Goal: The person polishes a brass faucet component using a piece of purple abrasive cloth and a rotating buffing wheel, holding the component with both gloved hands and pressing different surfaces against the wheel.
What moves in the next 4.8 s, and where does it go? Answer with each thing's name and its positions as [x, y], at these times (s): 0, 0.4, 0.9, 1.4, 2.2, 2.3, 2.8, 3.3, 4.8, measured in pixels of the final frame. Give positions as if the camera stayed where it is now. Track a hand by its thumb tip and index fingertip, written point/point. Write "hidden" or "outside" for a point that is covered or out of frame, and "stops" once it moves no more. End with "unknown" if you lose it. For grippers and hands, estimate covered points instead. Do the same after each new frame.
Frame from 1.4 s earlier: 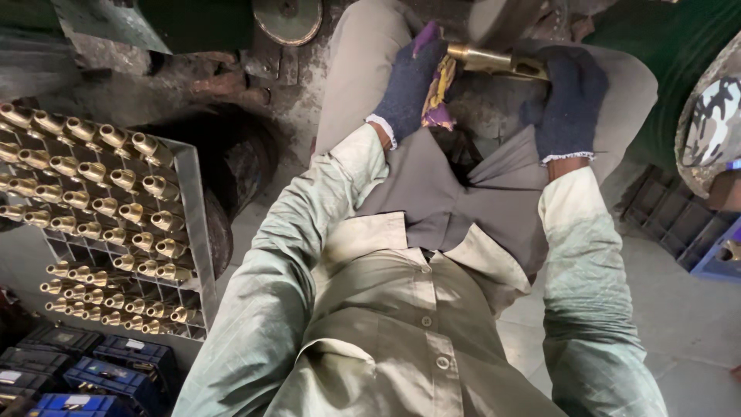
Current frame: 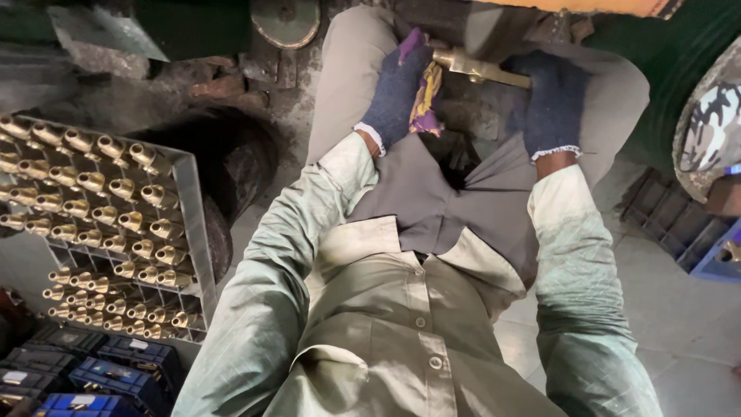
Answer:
brass faucet body: [479, 71] [465, 66] [460, 67] [467, 62] [492, 251] [492, 254] [484, 251] [489, 246] [488, 248]
purple and yellow cloth: [426, 93] [411, 93] [409, 95] [417, 88] [460, 215] [459, 219] [455, 218] [459, 210] [459, 216]
left hand: [431, 45]/[440, 42] [418, 64]/[424, 39] [410, 42]/[414, 50] [416, 41]/[429, 44] [508, 207]/[525, 188] [509, 213]/[529, 191] [495, 202]/[520, 173] [496, 178]/[521, 168] [498, 184]/[522, 179]
right hand: [527, 74]/[525, 66] [511, 80]/[518, 49] [497, 86]/[509, 52] [506, 80]/[517, 42] [460, 294]/[463, 247] [459, 293]/[462, 250] [441, 290]/[469, 250] [438, 284]/[492, 242] [444, 285]/[490, 245]

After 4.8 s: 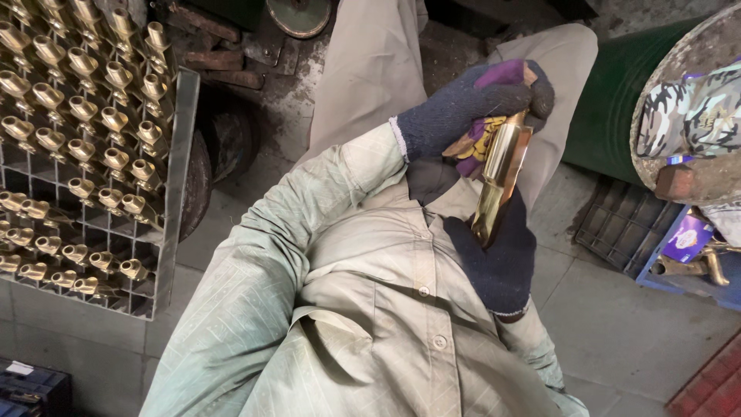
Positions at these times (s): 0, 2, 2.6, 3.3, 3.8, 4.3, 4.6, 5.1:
brass faucet body: [501, 174] [461, 154] [453, 138] [495, 81] [493, 75] [490, 88] [487, 99] [487, 88]
purple and yellow cloth: [478, 139] [439, 134] [434, 114] [477, 82] [478, 71] [474, 85] [471, 98] [471, 84]
left hand: [522, 96]/[539, 100] [454, 102]/[472, 90] [446, 61]/[452, 93] [485, 43]/[502, 53] [474, 30]/[497, 49] [471, 40]/[499, 48] [469, 56]/[495, 55] [483, 46]/[485, 31]
right hand: [451, 222]/[498, 181] [435, 211]/[474, 179] [431, 211]/[458, 198] [479, 111]/[498, 114] [479, 94]/[495, 97] [477, 104]/[492, 104] [476, 109]/[493, 107] [479, 96]/[494, 98]

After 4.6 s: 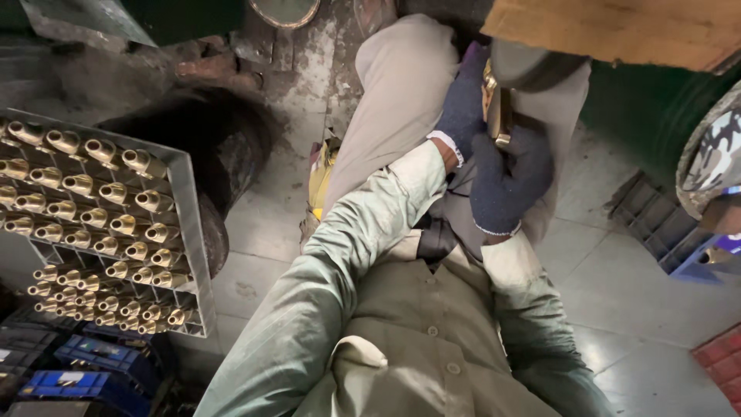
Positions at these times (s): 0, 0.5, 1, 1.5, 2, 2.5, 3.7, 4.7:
brass faucet body: [499, 107] [498, 98] [501, 198] [504, 240] [500, 237] [500, 214] [514, 85] [512, 119]
purple and yellow cloth: [486, 88] [483, 82] [475, 188] [480, 238] [477, 236] [476, 204] [499, 70] [496, 100]
left hand: [483, 39]/[516, 32] [497, 38]/[501, 14] [494, 144]/[517, 127] [505, 200]/[536, 179] [498, 196]/[532, 173] [497, 157]/[525, 129] [494, 7]/[528, 29] [495, 67]/[519, 54]
right hand: [480, 138]/[499, 137] [484, 120]/[502, 121] [459, 260]/[477, 250] [441, 282]/[465, 279] [440, 280]/[463, 275] [452, 268]/[472, 257] [490, 123]/[507, 129] [491, 145]/[512, 145]

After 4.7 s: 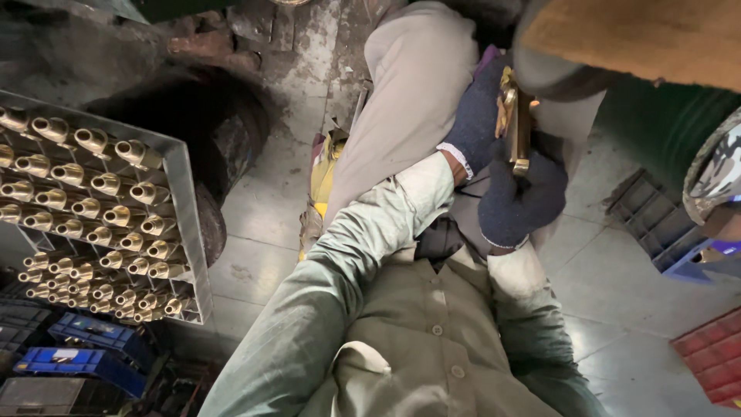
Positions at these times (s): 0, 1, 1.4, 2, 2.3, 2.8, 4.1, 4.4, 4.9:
brass faucet body: [520, 125] [506, 154] [506, 268] [500, 260] [498, 262] [495, 258] [504, 73] [509, 79] [518, 90]
purple and yellow cloth: [504, 102] [481, 138] [480, 266] [475, 258] [474, 260] [473, 252] [489, 58] [497, 63] [510, 70]
left hand: [505, 68]/[530, 55] [480, 77]/[519, 83] [503, 230]/[537, 206] [503, 224]/[529, 197] [502, 224]/[529, 205] [505, 217]/[527, 197] outside/[518, 16] [486, 3]/[528, 16] [504, 23]/[531, 9]
right hand: [499, 155]/[520, 156] [483, 213]/[501, 210] [452, 295]/[472, 294] [444, 295]/[465, 293] [442, 294]/[461, 290] [439, 296]/[456, 286] [481, 128]/[500, 123] [483, 134]/[504, 130] [487, 143]/[510, 138]

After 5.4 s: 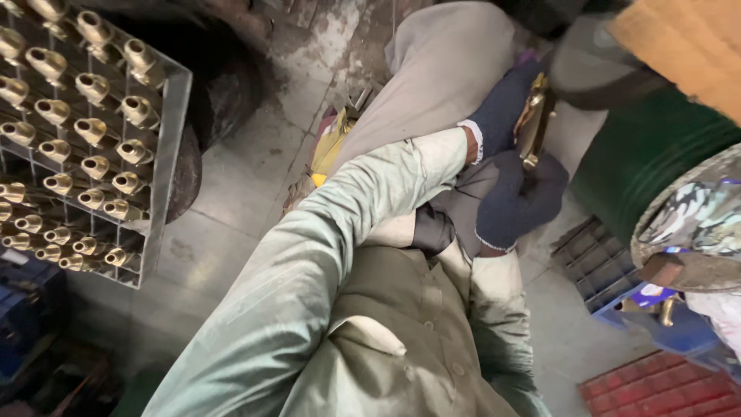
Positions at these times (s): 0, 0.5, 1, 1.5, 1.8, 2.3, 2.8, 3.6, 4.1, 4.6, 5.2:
brass faucet body: [537, 123] [493, 227] [489, 267] [495, 257] [510, 158] [531, 107] [531, 89] [467, 238] [465, 246] [471, 253] [479, 256]
purple and yellow cloth: [528, 104] [471, 202] [471, 253] [472, 240] [489, 142] [515, 92] [501, 103] [424, 227] [421, 234] [442, 240] [456, 242]
left hand: [536, 54]/[556, 67] [499, 162]/[514, 161] [504, 221]/[532, 208] [508, 203]/[540, 187] [509, 97]/[524, 103] [525, 29]/[557, 45] [513, 47]/[518, 75] [439, 187]/[454, 159] [437, 194]/[456, 166] [471, 209]/[493, 185] [496, 212]/[518, 187]
right hand: [510, 154]/[525, 156] [444, 276]/[465, 275] [424, 299]/[448, 295] [426, 295]/[451, 292] [470, 211]/[491, 213] [511, 136]/[529, 136] [531, 115]/[537, 126] [460, 290]/[473, 280] [458, 300]/[471, 290] [437, 307]/[457, 296] [424, 305]/[445, 290]

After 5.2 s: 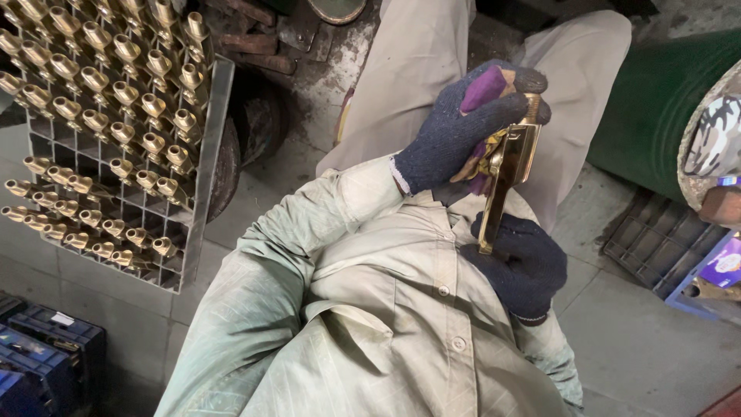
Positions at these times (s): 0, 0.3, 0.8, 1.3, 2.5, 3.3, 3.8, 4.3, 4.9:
brass faucet body: [511, 171] [510, 164] [517, 58] [526, 46] hidden [528, 156] [522, 159] [521, 160] [523, 138]
purple and yellow cloth: [484, 156] [484, 148] [500, 63] [513, 49] hidden [508, 137] [501, 144] [498, 145] [500, 126]
left hand: [516, 105]/[533, 85] [506, 95]/[528, 81] [501, 14]/[520, 24] outside [541, 1]/outside [539, 87]/[555, 69] [530, 91]/[547, 75] [528, 93]/[547, 73] [523, 83]/[540, 69]
right hand: [465, 250]/[484, 227] [465, 240]/[483, 220] [501, 94]/[515, 87] [516, 73]/[526, 65] [482, 39]/[498, 37] [476, 226]/[502, 213] [472, 233]/[498, 219] [469, 233]/[497, 224] [471, 211]/[496, 196]

